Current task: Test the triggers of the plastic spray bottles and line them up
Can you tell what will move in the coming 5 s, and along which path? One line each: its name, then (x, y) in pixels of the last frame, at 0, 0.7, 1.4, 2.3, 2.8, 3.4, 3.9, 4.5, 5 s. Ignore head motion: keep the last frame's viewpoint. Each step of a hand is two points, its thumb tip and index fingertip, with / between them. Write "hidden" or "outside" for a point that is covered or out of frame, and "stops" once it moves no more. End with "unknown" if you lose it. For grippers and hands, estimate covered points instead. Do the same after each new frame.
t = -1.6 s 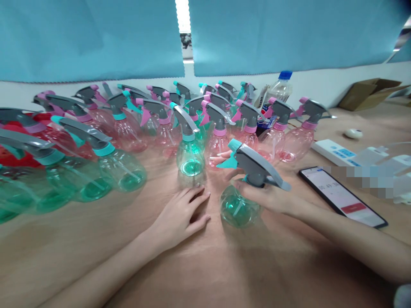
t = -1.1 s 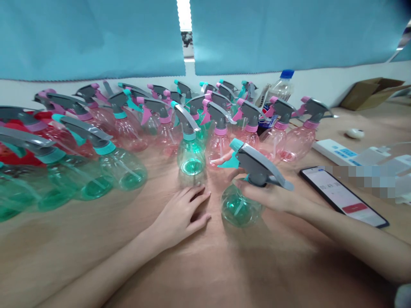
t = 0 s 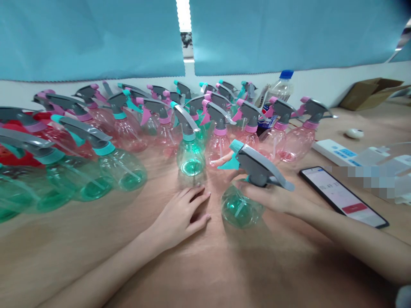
green spray bottle with teal trigger: (247, 187) (247, 187) (247, 187) (249, 187) (250, 187) (249, 188) (250, 188) (214, 199) (171, 204)
left hand: (208, 216)/(211, 195) (208, 216)/(211, 195) (208, 216)/(211, 195) (207, 215)/(211, 195) (207, 214)/(210, 193) (208, 213)/(210, 194) (208, 214)/(210, 195) (224, 239)/(213, 190) (184, 237)/(174, 200)
right hand: (239, 184)/(219, 169) (236, 183)/(214, 157) (235, 185)/(213, 158) unknown

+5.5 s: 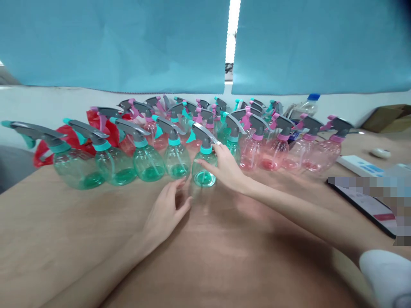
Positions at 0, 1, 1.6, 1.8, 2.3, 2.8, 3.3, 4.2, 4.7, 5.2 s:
green spray bottle with teal trigger: (205, 158) (203, 146) stops
green spray bottle with teal trigger: (232, 143) (232, 143) (230, 146) (232, 152) (257, 171) (299, 173) (304, 170) (299, 167) (296, 170) (296, 169)
left hand: (189, 197)/(187, 180) (193, 198)/(194, 186) (216, 192)/(216, 183) (226, 188)/(221, 176) (266, 196)/(248, 166) unknown
right hand: (198, 162)/(206, 154) (234, 156)/(236, 150) (224, 151)/(232, 145) (228, 157)/(236, 151) (260, 188)/(260, 168) (289, 165)/(286, 152) (301, 165)/(289, 155) (292, 165)/(273, 146) (281, 167)/(272, 151) (284, 167)/(272, 147)

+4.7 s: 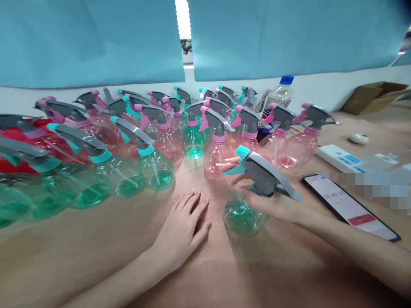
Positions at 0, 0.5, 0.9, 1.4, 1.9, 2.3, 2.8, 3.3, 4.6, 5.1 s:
right hand: (237, 189)/(223, 170) (241, 189)/(221, 165) (243, 191)/(226, 174) (247, 193)/(227, 170) (248, 192)/(231, 179) (249, 195)/(239, 179) (246, 191)/(224, 171) (243, 193)/(225, 167) (247, 193)/(223, 172) (248, 192)/(236, 186)

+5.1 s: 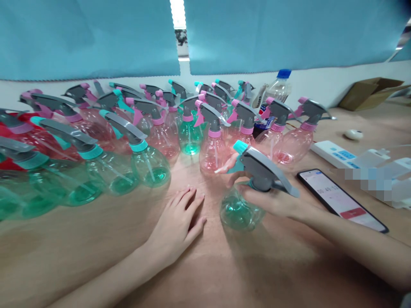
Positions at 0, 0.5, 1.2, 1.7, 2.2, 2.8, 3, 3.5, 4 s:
right hand: (243, 188)/(230, 182) (242, 191)/(239, 184) (237, 190)/(214, 167) (237, 190)/(216, 162) (239, 187)/(223, 171) (240, 189)/(222, 172) (239, 189)/(220, 169) (244, 190)/(230, 176) (241, 187)/(234, 179)

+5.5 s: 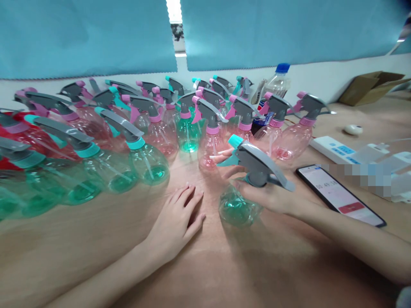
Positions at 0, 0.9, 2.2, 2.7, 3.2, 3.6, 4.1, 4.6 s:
green spray bottle with teal trigger: (247, 184) (247, 185) (247, 184) (246, 186) (244, 186) (245, 190) (244, 190) (190, 164)
left hand: (203, 213)/(203, 194) (202, 213)/(204, 194) (203, 213)/(203, 194) (203, 213)/(202, 194) (203, 213)/(203, 195) (203, 213)/(203, 194) (198, 222)/(199, 203) (171, 240)/(179, 219)
right hand: (233, 180)/(220, 164) (238, 184)/(221, 166) (237, 184)/(214, 164) (235, 182)/(213, 157) (230, 183)/(213, 157) (222, 189)/(215, 166) (238, 221)/(247, 182) (184, 183)/(195, 158)

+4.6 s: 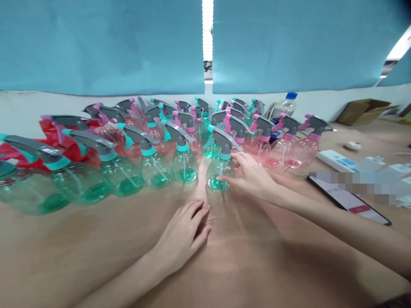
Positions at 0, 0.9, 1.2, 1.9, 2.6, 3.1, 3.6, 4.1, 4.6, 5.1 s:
green spray bottle with teal trigger: (222, 163) (211, 152) stops
pink spray bottle with pink trigger: (238, 144) (238, 144) (238, 144) (237, 146) (261, 177) (290, 196) (303, 192) (283, 182) (280, 179) (277, 179)
left hand: (208, 226)/(211, 210) (208, 223)/(211, 207) (214, 211)/(215, 199) (224, 202)/(227, 195) (261, 211)/(243, 172) (280, 232)/(272, 195) (269, 231)/(265, 193) (235, 212)/(238, 195) (231, 211)/(231, 196) (231, 210)/(232, 196)
right hand: (220, 178)/(226, 159) (214, 165)/(220, 144) (247, 156)/(247, 150) (231, 153)/(237, 142) (260, 189)/(261, 176) (283, 195)/(275, 175) (296, 189)/(297, 176) (276, 178)/(270, 170) (275, 178)/(272, 171) (268, 176)/(254, 156)

